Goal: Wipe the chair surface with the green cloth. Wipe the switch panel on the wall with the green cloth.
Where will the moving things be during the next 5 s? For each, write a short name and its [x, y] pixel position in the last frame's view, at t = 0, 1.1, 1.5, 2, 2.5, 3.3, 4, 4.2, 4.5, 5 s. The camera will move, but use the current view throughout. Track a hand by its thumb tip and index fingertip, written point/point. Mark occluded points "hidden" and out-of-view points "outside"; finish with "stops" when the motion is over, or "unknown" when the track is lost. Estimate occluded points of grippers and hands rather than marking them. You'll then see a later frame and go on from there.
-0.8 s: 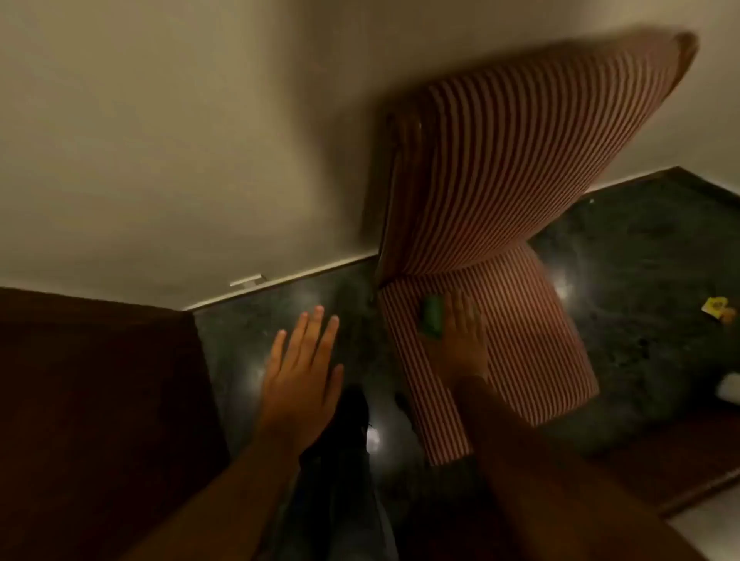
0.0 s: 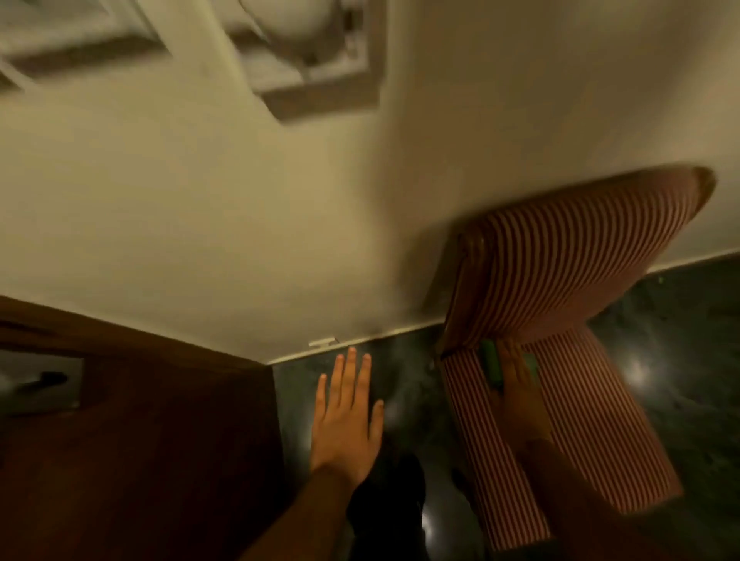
folded green cloth: [508, 365] hidden outside [33, 1] [92, 41] [94, 47] [88, 44] [36, 48] outside outside

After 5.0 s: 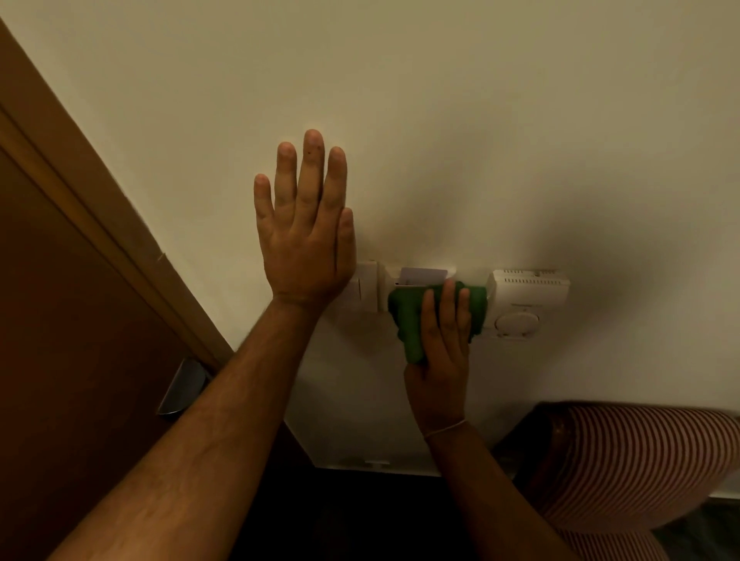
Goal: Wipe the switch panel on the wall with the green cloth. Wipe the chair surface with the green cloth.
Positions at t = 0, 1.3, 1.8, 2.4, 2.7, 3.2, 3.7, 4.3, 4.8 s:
folded green cloth: [436, 317] [388, 320] [413, 310] [423, 310] [402, 323] [400, 323] [438, 332] [437, 358] [536, 502]
left hand: [338, 208]/[317, 149] [331, 199]/[310, 146] [334, 201]/[311, 142] [336, 205]/[314, 150] [336, 207]/[318, 150] [335, 204]/[311, 146] [332, 201]/[309, 143] [342, 262]/[309, 206] [452, 493]/[436, 440]
right hand: [425, 327]/[438, 290] [383, 335]/[373, 297] [396, 322]/[402, 288] [408, 318]/[409, 284] [397, 335]/[390, 303] [398, 333]/[383, 302] [425, 343]/[427, 314] [431, 377]/[421, 339] [535, 545]/[522, 479]

